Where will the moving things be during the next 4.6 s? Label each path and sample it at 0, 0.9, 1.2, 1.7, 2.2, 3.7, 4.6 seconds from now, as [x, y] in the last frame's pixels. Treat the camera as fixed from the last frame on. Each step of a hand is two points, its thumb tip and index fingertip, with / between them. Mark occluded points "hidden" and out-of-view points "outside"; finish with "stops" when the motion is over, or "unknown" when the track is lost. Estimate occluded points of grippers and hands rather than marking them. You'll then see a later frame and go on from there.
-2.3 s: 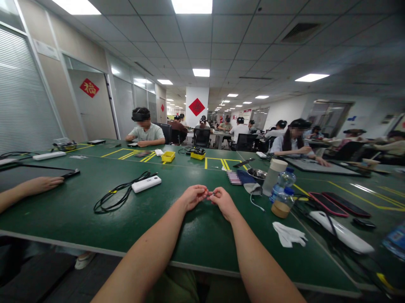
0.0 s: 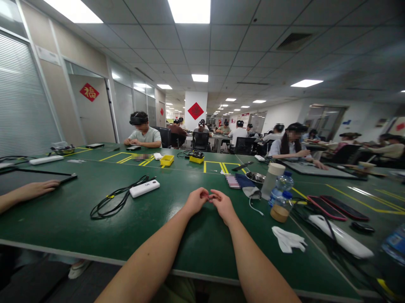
left hand: [207, 199]/[209, 195] [209, 199]/[207, 197] [208, 199]/[208, 196] [210, 200]/[208, 197] [210, 202]/[208, 197] [211, 203]/[212, 195] [201, 194]/[202, 189]

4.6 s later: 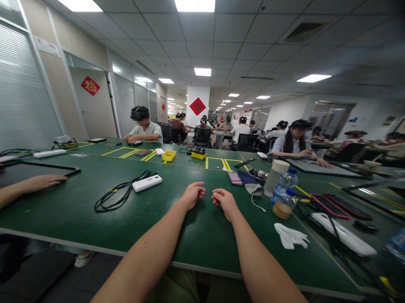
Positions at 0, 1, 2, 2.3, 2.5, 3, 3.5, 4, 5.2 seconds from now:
left hand: [203, 189]/[205, 185] [157, 188]/[157, 187] [198, 198]/[203, 195] [206, 203]/[210, 201] [205, 202]/[211, 199] [209, 206]/[211, 205] [203, 198]/[208, 196] [206, 201]/[210, 202] [207, 195]/[208, 196]
right hand: [214, 194]/[213, 193] [211, 199]/[209, 197] [218, 201]/[214, 197] [213, 204]/[210, 199] [212, 204]/[210, 202] [216, 203]/[212, 200] [216, 202]/[213, 195] [215, 201]/[212, 199] [213, 197]/[213, 192]

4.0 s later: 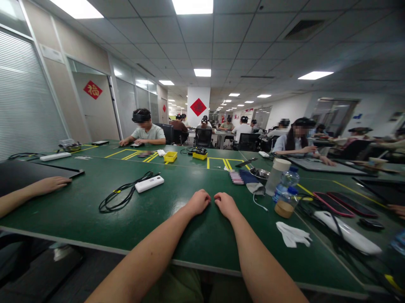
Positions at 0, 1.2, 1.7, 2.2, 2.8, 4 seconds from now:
left hand: [208, 201]/[211, 202] [208, 194]/[209, 195] [209, 197]/[208, 197] [210, 197]/[209, 199] [210, 196]/[208, 198] [199, 184]/[208, 194]

